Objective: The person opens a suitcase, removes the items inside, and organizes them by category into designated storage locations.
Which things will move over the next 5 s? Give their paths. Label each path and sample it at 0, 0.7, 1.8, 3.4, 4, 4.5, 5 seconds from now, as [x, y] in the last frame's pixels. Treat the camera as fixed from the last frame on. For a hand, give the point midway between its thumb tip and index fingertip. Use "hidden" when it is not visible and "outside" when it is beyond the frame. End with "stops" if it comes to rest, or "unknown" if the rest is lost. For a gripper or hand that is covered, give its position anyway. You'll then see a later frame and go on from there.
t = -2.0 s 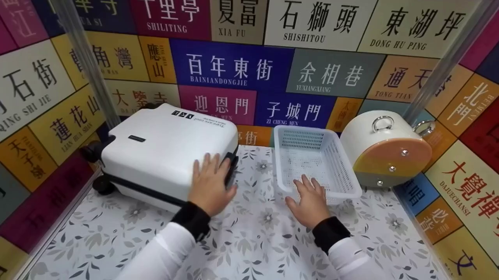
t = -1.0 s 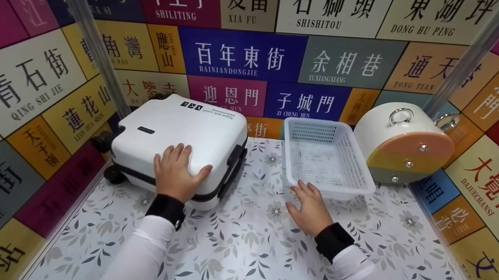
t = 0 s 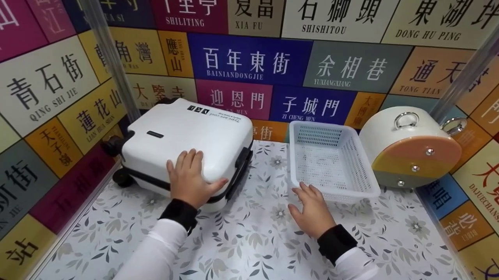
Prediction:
small white wheeled suitcase: [187, 151] [190, 153] [196, 155] hidden [213, 162] [216, 159] [212, 162]
left hand: [220, 161] [226, 168] [188, 161] unknown

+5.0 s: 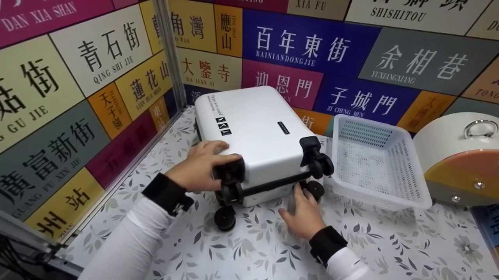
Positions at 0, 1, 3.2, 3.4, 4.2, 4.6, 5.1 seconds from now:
left hand: [237, 168] [265, 167] [263, 150] unknown
right hand: [294, 192] [292, 186] [294, 166] [281, 187] [282, 206] [284, 214] [292, 205]

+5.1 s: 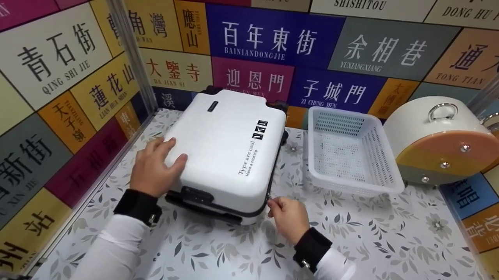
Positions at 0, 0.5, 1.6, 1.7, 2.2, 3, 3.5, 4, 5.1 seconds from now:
small white wheeled suitcase: [226, 153] [225, 154] [224, 153] [224, 153] [230, 151] [237, 150] [240, 150] [240, 150] [235, 151]
left hand: [186, 144] [191, 161] [211, 179] [212, 180] [234, 183] [229, 162] [199, 141] [198, 141] [203, 154]

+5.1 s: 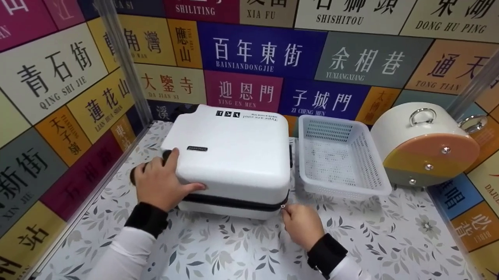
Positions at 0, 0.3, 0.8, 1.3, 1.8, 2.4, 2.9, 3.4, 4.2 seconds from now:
left hand: [196, 163] [198, 165] [204, 170] [223, 190] [197, 169] [197, 170] [206, 172] [196, 169] [197, 161]
right hand: [286, 211] [283, 209] [276, 196] [273, 185] [279, 179] [265, 195] [268, 196] [268, 198] [274, 203]

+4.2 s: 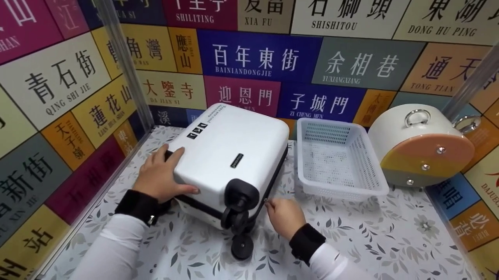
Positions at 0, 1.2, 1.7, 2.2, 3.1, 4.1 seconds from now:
left hand: [197, 164] [202, 169] [205, 171] [204, 170] [224, 191] [213, 168]
right hand: [273, 204] [284, 206] [287, 204] [285, 211] [283, 196] [270, 202]

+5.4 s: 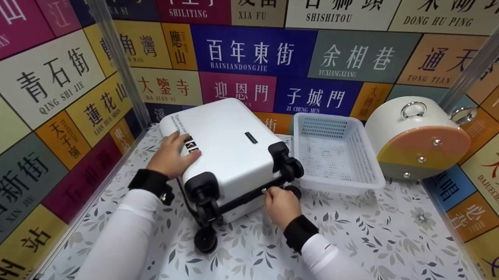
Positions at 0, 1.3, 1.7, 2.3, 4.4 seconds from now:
small white wheeled suitcase: [223, 156] [225, 153] [225, 153] [219, 154] [208, 161]
left hand: [200, 139] [182, 122] [183, 121] [172, 124] [185, 184]
right hand: [270, 192] [277, 182] unknown

